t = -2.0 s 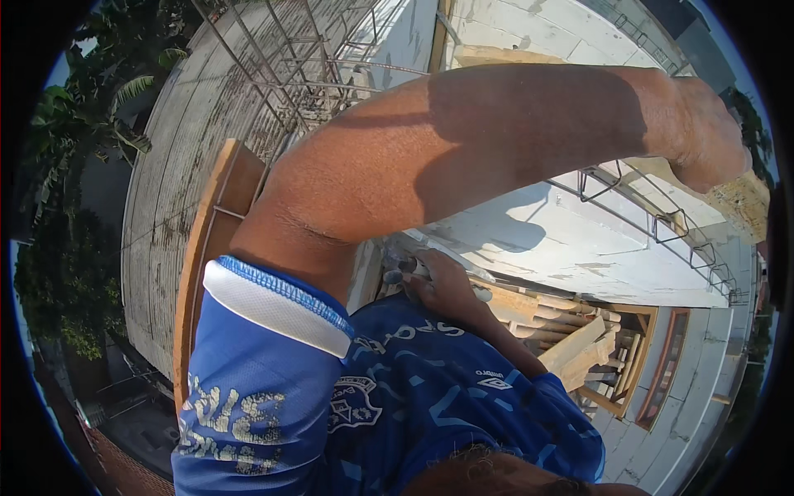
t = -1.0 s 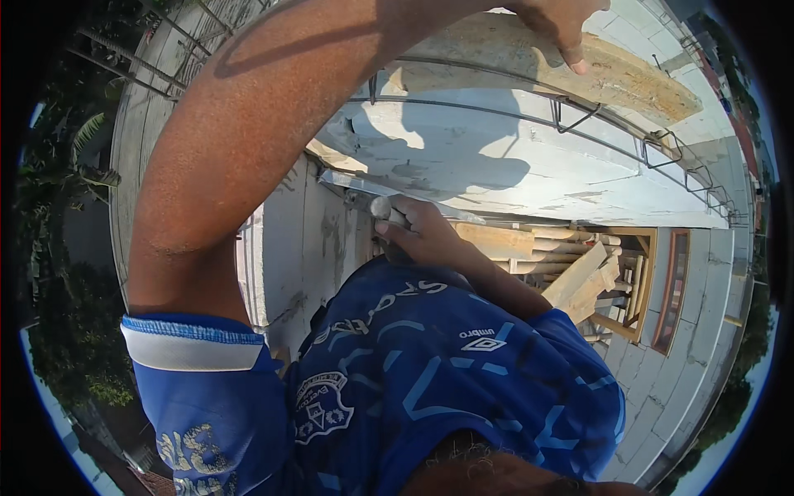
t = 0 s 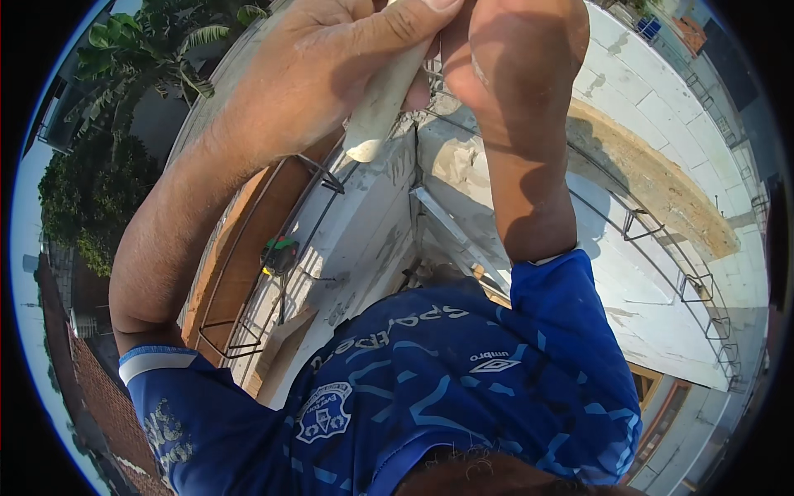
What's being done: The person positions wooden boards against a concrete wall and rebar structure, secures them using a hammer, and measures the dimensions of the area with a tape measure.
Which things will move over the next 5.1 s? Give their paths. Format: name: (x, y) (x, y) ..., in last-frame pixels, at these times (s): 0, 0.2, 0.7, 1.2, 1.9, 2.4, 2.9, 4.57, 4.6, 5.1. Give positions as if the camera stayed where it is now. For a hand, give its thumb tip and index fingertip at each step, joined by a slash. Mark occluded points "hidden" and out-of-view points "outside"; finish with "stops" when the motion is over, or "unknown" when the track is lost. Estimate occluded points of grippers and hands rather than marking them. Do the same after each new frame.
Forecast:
claw hammer with cream handle: (412, 43) (266, 71) (210, 140) (282, 145) (326, 153) (329, 159) (321, 140) (319, 137) (332, 146) (326, 145)
left hand: (445, 5)/outside (239, 11)/(281, 27) (223, 112)/(222, 127) (285, 168)/(274, 168) (322, 149)/(328, 167) (325, 157)/(329, 155) (321, 140)/(323, 138) (321, 140)/(326, 140) stops
right hand: outside (359, 43)/(354, 29) (391, 144)/(392, 136) (390, 134)/(402, 100) (406, 135)/(413, 102) (400, 133)/(431, 97) (423, 137)/(424, 104) (394, 135)/(406, 102) (395, 133)/(412, 101) (398, 133)/(427, 98)

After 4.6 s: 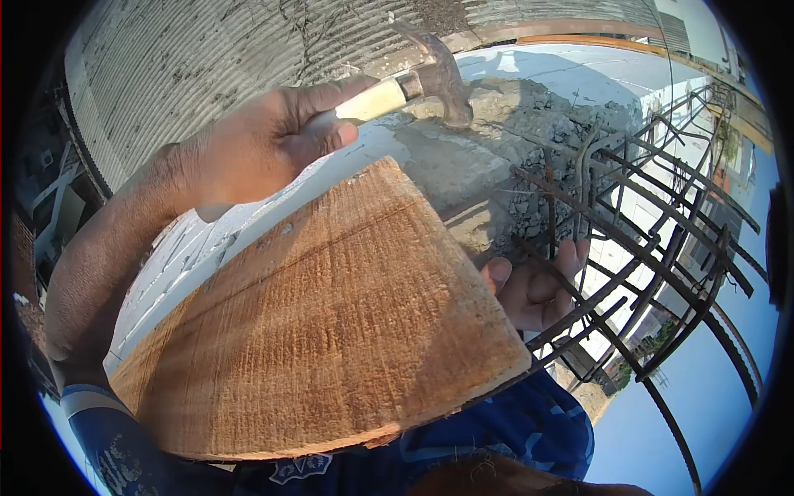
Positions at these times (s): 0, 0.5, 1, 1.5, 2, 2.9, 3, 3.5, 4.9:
claw hammer with cream handle: (360, 109) (346, 98) (312, 34) (363, 108) (326, 56) (358, 125) (352, 105) (343, 58) (331, 89)
left hand: (351, 112)/(360, 73) (346, 108)/(358, 76) (336, 76)/(340, 45) (350, 112)/(367, 68) (333, 90)/(327, 70) (343, 117)/(347, 94) (347, 112)/(351, 86) (350, 109)/(348, 76) (341, 108)/(339, 83)
right hand: (498, 264)/(572, 293) (502, 275)/(582, 294) (493, 262)/(575, 297) (472, 256)/(557, 294) (496, 272)/(580, 300) (491, 267)/(585, 294) (505, 268)/(588, 291) (478, 267)/(549, 276) (501, 271)/(564, 265)

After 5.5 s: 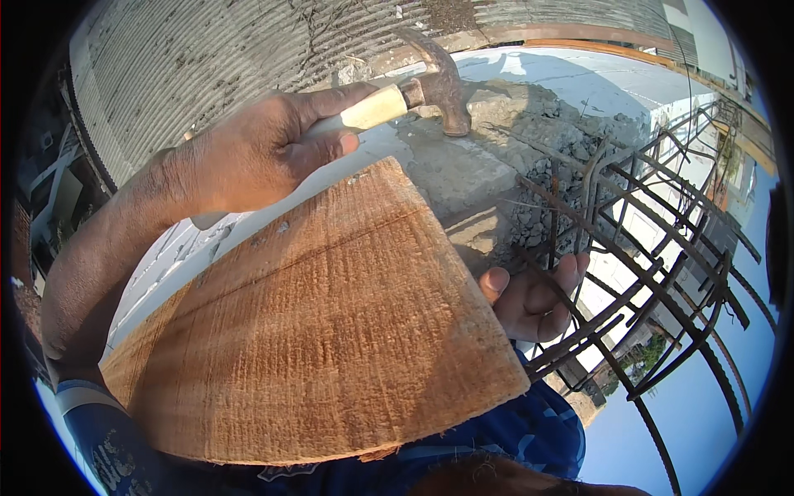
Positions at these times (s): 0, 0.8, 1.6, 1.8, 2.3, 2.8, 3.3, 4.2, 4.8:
claw hammer with cream handle: (362, 114) hidden hidden hidden outside (572, 423) (475, 289) (432, 218) (439, 230)
right hand: (503, 279)/(570, 274) (554, 253)/(575, 253) (515, 204)/(534, 205) (517, 238)/(547, 244) outside (562, 443)/(570, 426) (460, 294)/(467, 284) (417, 234)/(423, 228) (423, 240)/(428, 239)

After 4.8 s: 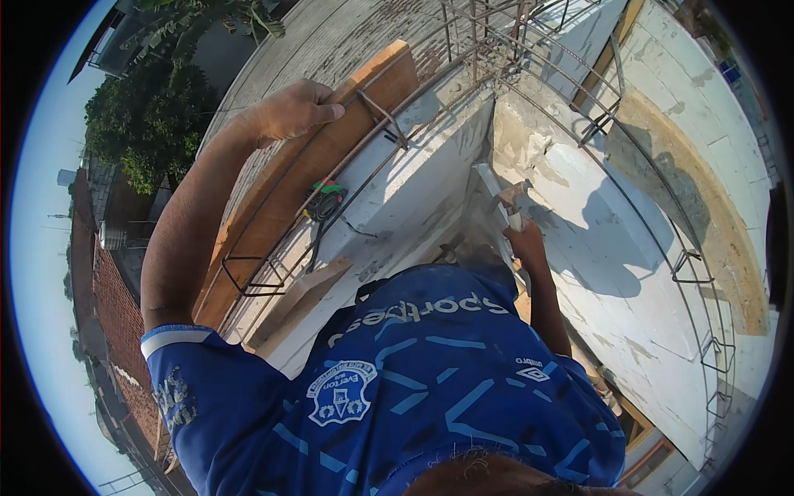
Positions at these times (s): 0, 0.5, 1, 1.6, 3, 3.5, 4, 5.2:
claw hammer with cream handle: (515, 218) (515, 217) (503, 224) hidden hidden (494, 209) (466, 201) (373, 204)
left hand: (342, 113)/(317, 122) (345, 120)/(318, 118) (260, 145)/(262, 112) (186, 413)/(181, 410) (175, 384)/(170, 374) (187, 341)/(172, 332) (194, 337)/(174, 330) (207, 329)/(181, 324)
right hand: (506, 231)/(512, 232) (504, 228)/(511, 230) (488, 235)/(496, 234) (446, 237)/(456, 233) (480, 264)/(484, 256) (475, 242)/(492, 209) (435, 220)/(453, 197) (386, 239)/(368, 212)

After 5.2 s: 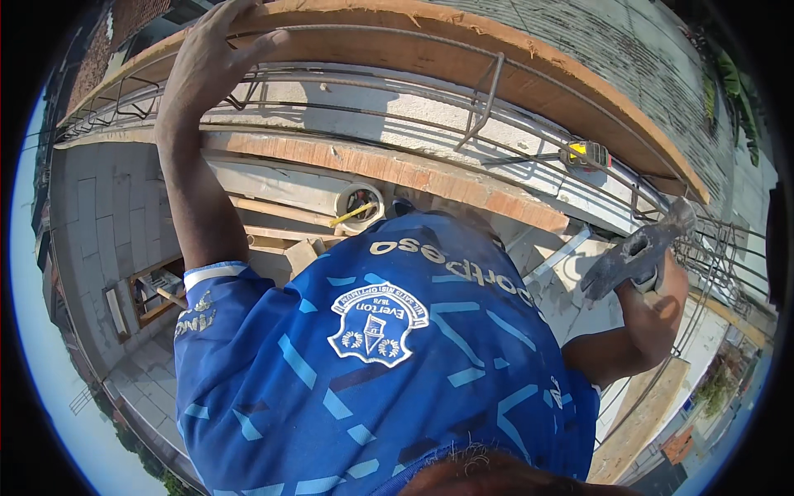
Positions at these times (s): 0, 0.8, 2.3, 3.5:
claw hammer with cream handle: (645, 267) (269, 18) (200, 61) (208, 52)
left hand: (279, 42)/(249, 4) (196, 32)/outside (169, 70)/(161, 68) (268, 113)/(236, 121)
right hand: (611, 276)/(627, 250) (236, 57)/(250, 26) (235, 38)/(237, 25) (443, 57)/outside

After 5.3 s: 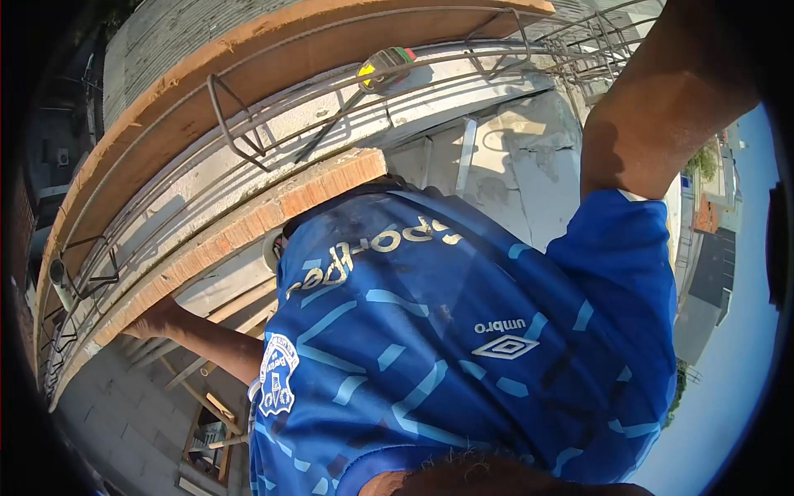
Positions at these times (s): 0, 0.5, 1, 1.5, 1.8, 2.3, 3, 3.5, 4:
green and black tape measure: (386, 69) (392, 75) (366, 75) (382, 72) (393, 57) (376, 47) (363, 22) (512, 19) (557, 96)
left hand: (108, 320)/(101, 286) (105, 431)/(88, 401) unknown
right hand: outside (396, 84)/(407, 42) (344, 64)/(372, 64) (363, 66)/(372, 64) (391, 53)/(388, 44) (386, 46)/(367, 35) (393, 29)/(377, 19) (554, 91)/(565, 18) (543, 140)/(595, 102)

